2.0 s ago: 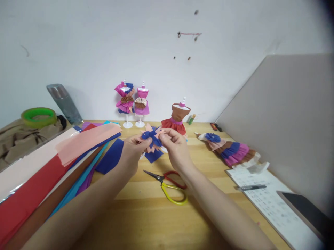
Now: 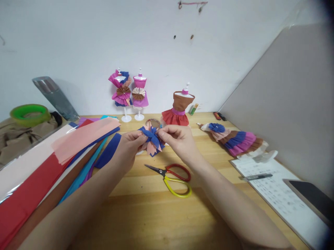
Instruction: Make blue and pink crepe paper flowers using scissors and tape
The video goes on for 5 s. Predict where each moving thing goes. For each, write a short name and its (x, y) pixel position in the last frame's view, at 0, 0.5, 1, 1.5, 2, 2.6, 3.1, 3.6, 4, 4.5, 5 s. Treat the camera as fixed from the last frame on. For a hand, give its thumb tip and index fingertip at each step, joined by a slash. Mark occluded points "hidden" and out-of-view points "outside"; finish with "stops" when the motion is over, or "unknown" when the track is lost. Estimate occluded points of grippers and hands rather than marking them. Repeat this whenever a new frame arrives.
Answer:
blue and pink crepe paper flower: (152, 138) (153, 138) (153, 138) (152, 138) (152, 138) (152, 136) (152, 137) (154, 138) (153, 137) (155, 145) (156, 144)
left hand: (153, 134)/(148, 146) (158, 137)/(151, 149) (156, 137)/(153, 150) (155, 134)/(152, 149) (154, 135)/(152, 146) (152, 134)/(149, 146) (153, 135)/(149, 145) (157, 136)/(153, 149) (159, 141)/(154, 143) (159, 145)/(154, 150) (161, 147)/(154, 153)
right hand: (156, 132)/(157, 140) (158, 136)/(154, 141) (154, 139)/(156, 141) (155, 136)/(159, 138) (158, 134)/(162, 137) (161, 132)/(165, 134) (163, 128)/(163, 126) (155, 139)/(154, 128) (153, 140)/(153, 132) (151, 138)/(155, 142) (151, 143)/(157, 143)

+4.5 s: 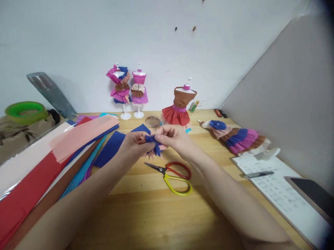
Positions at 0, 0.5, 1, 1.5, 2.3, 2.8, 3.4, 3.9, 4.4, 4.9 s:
blue and pink crepe paper flower: (154, 143) (156, 143) (155, 141) (153, 138) (151, 134) stops
left hand: (159, 144)/(153, 149) (160, 145)/(154, 151) (160, 144)/(151, 151) (153, 138)/(145, 148) (156, 135)/(150, 146) (155, 136)/(154, 142) (155, 140)/(151, 144) (153, 137)/(151, 143) (153, 139)/(149, 143) (152, 137)/(147, 141)
right hand: (151, 136)/(155, 140) (150, 141)/(157, 141) (152, 139)/(160, 139) (159, 125)/(159, 131) (154, 133)/(158, 139) (158, 127)/(164, 134) (153, 138)/(155, 134) (156, 136)/(158, 136) (153, 137)/(154, 137) (153, 133)/(157, 134)

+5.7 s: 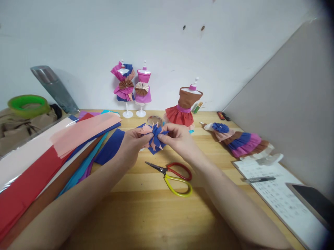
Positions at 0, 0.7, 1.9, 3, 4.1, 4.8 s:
blue and pink crepe paper flower: (154, 136) (154, 137) (155, 138) (154, 132) (150, 131) (154, 131)
left hand: (158, 135)/(155, 138) (159, 135)/(157, 137) (160, 134)/(155, 143) (160, 137)/(155, 129) (150, 135)/(148, 116) (152, 129)/(156, 130)
right hand: (155, 136)/(158, 138) (156, 137)/(159, 140) (155, 138)/(156, 137) (151, 134)/(158, 136) (158, 134)/(156, 135) (162, 134)/(157, 138)

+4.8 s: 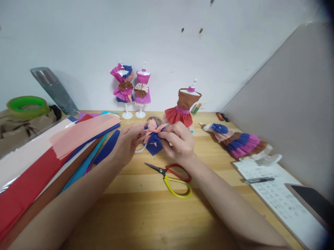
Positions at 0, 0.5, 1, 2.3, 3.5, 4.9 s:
blue and pink crepe paper flower: (153, 132) (153, 132) (153, 132) (153, 136) (152, 136) (139, 165)
left hand: (151, 130)/(155, 131) (154, 128)/(152, 133) (154, 129)/(154, 133) (155, 132)/(156, 133) (153, 132)/(152, 136) (139, 162)/(136, 169)
right hand: (161, 135)/(157, 139) (160, 138)/(156, 142) (158, 137)/(155, 134) (159, 137)/(154, 141) (159, 139)/(155, 142) (139, 169)/(130, 152)

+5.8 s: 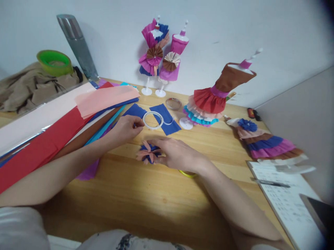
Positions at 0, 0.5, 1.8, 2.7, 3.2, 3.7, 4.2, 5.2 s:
thin white tape roll: (153, 120) (154, 119) (161, 121) (158, 118) (162, 118) (161, 117) (165, 117) (166, 114)
left hand: (142, 128)/(145, 129) (151, 127)/(156, 129) (155, 124)/(156, 125) (155, 121)/(155, 124) (158, 123)/(157, 123) (159, 123)/(161, 122) (160, 120)/(163, 121) (163, 122)/(158, 124)
right hand: (156, 157)/(148, 153) (170, 133)/(167, 134) (166, 122)/(161, 121) (165, 124)/(160, 123) (167, 122)/(161, 119) (166, 123)/(161, 120) (166, 122)/(161, 120) (169, 121)/(160, 117)

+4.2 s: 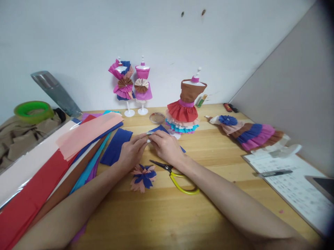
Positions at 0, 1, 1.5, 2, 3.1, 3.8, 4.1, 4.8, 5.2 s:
scissors with red and yellow handles: (176, 174) (176, 174) (176, 174) (176, 171) (211, 229) (203, 221) (192, 188) (197, 192) (185, 187)
thin white tape roll: (150, 137) (149, 135) (145, 130) (148, 127) (174, 168) (167, 167) (160, 167) (154, 150) (150, 151)
left hand: (145, 142)/(149, 141) (149, 143)/(145, 146) (145, 136)/(139, 140) (142, 132)/(139, 136) (173, 178)/(159, 177) (165, 169)/(155, 173) (158, 164)/(151, 170) (149, 154)/(145, 158) (143, 154)/(143, 158)
right hand: (153, 141)/(148, 140) (155, 139)/(146, 138) (160, 152)/(155, 150) (180, 171)/(174, 167) (208, 208)/(191, 217) (197, 210)/(183, 198) (178, 187)/(185, 179) (186, 203)/(187, 183) (180, 191)/(181, 179)

